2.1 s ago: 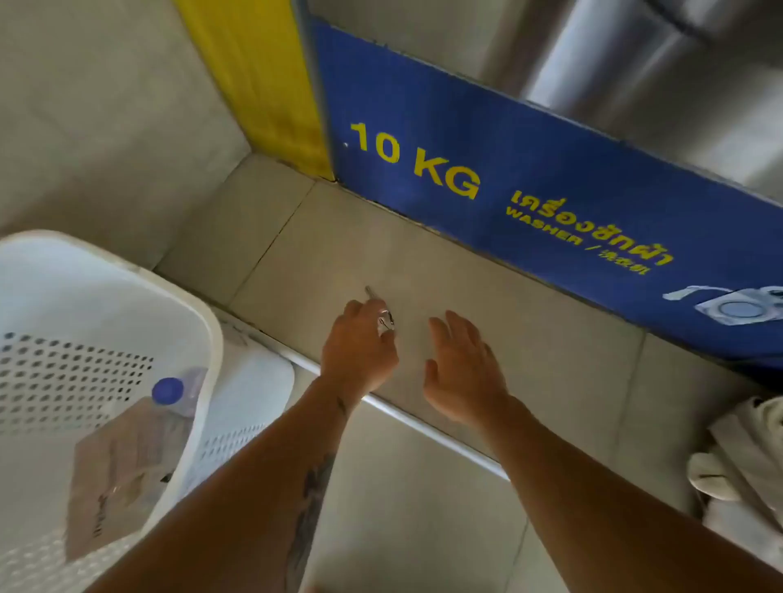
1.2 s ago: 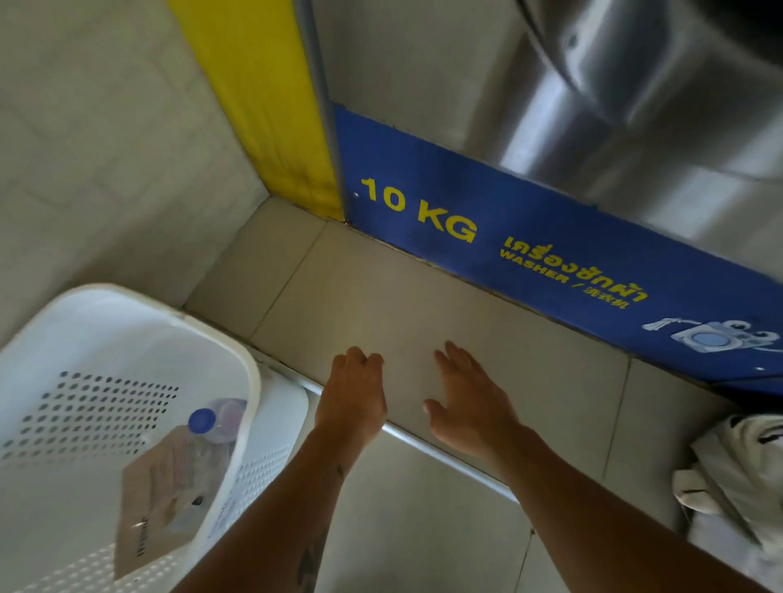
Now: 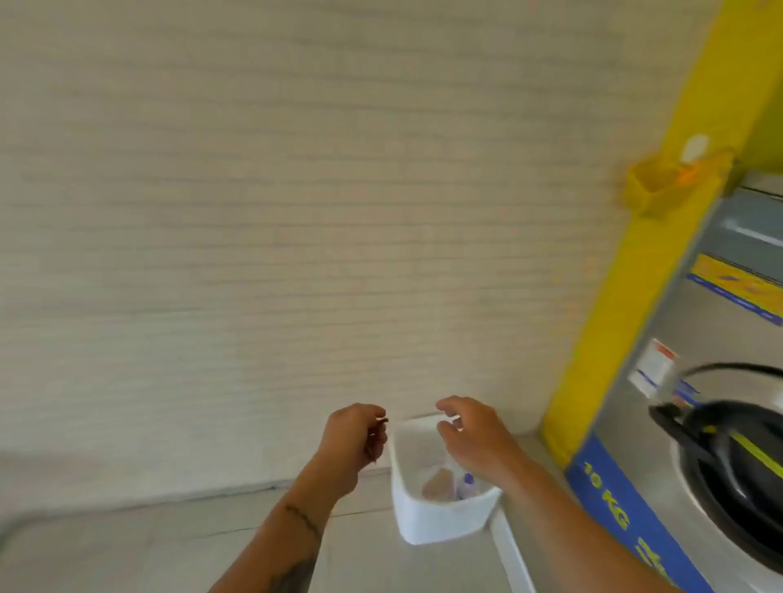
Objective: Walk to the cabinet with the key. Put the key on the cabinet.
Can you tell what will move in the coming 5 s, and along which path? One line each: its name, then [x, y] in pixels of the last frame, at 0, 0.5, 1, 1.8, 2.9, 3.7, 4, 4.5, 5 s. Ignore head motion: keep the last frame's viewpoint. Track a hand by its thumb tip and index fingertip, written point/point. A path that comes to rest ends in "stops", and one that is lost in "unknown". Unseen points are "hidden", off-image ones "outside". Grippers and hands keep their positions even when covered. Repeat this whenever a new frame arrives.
small bunch of metal keys: [382, 422] outside outside hidden outside outside outside hidden hidden
left hand: [366, 423]/[375, 420] outside outside unknown
right hand: [431, 423]/[425, 405] outside outside outside outside outside outside outside outside

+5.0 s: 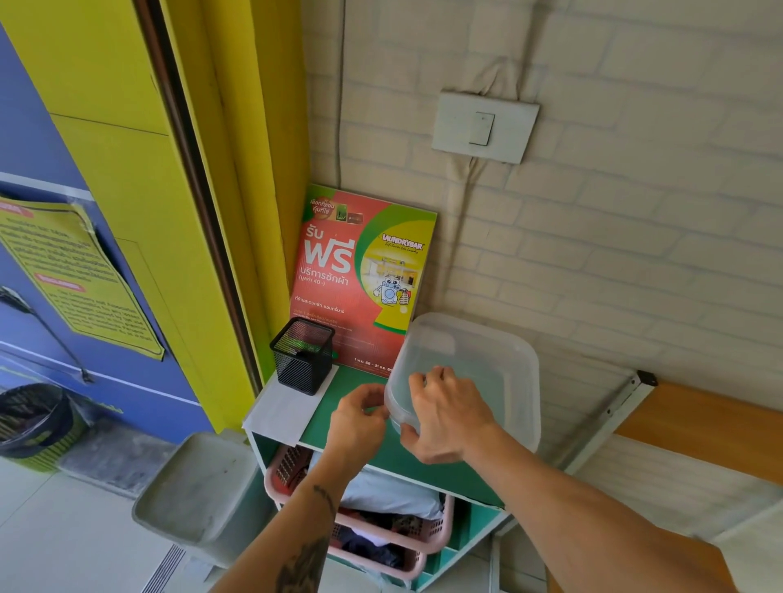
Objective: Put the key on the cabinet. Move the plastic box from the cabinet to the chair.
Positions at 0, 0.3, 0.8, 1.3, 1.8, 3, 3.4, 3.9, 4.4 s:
clear plastic box lid: [465, 379] [465, 380] [470, 370] [461, 378] [467, 379] [716, 578] outside outside [614, 591]
left hand: [385, 411]/[394, 396] [385, 411]/[391, 397] [386, 408]/[393, 398] [402, 360]/[402, 340] [444, 373]/[421, 335] outside/[674, 530] outside/[609, 553] outside/[598, 566] [631, 578]/[643, 567]
right hand: [405, 427]/[422, 391] [406, 422]/[422, 389] [417, 395]/[434, 372] [495, 375]/[516, 343] [504, 392]/[537, 366] outside/[776, 592] outside outside [707, 576]/[696, 532]

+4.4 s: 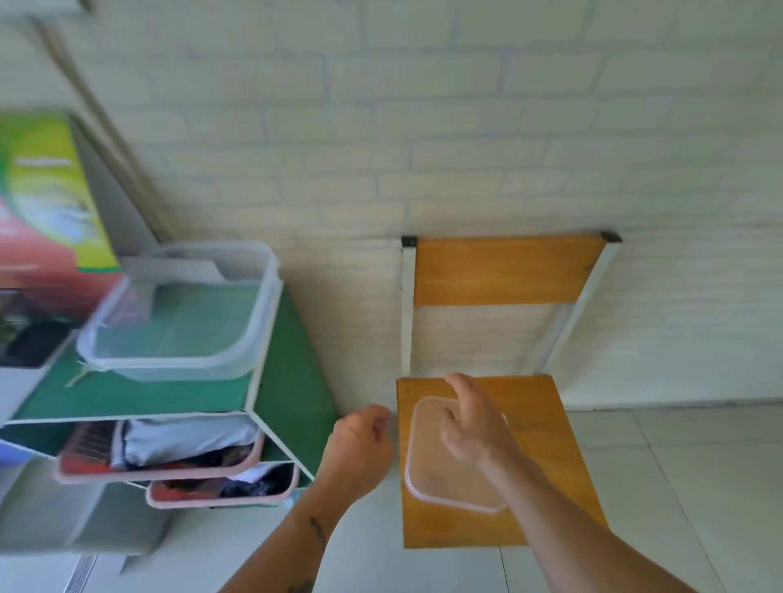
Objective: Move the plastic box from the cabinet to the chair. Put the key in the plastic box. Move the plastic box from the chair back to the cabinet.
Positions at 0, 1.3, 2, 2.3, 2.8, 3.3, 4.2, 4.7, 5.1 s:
small bunch of metal keys: [80, 373] [80, 373] [101, 358] [59, 347] [57, 276] [122, 300] [205, 332] stops
left hand: [373, 430]/[392, 416] [66, 372]/[79, 343] [84, 373]/[92, 362] [55, 346]/[66, 346] [55, 267]/[71, 258] [187, 312]/[200, 296] [282, 311]/[304, 297] [416, 433]/[416, 399] [432, 468]/[423, 431]
right hand: [444, 404]/[447, 370] [206, 317]/[224, 276] [229, 328]/[243, 289] [229, 331]/[244, 287] [221, 331]/[238, 286] [208, 335]/[237, 289] [368, 342]/[384, 304] [479, 431]/[485, 405] [489, 465]/[496, 442]

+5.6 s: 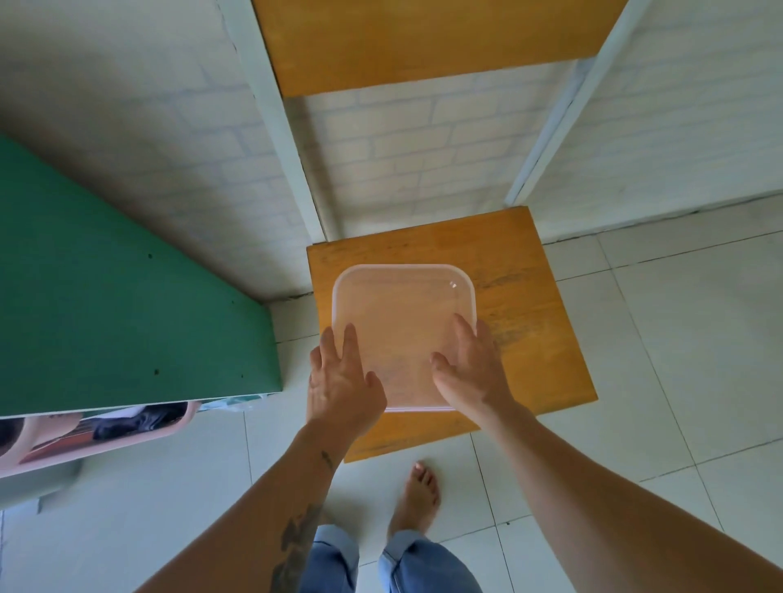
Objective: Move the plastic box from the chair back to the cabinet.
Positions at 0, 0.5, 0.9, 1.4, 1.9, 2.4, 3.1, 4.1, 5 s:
clear plastic box lid: [404, 336] [384, 223] hidden hidden outside outside outside outside outside
left hand: [369, 370]/[346, 322] [277, 302]/[214, 186] unknown
right hand: [432, 351]/[453, 313] [475, 237]/[512, 160] unknown

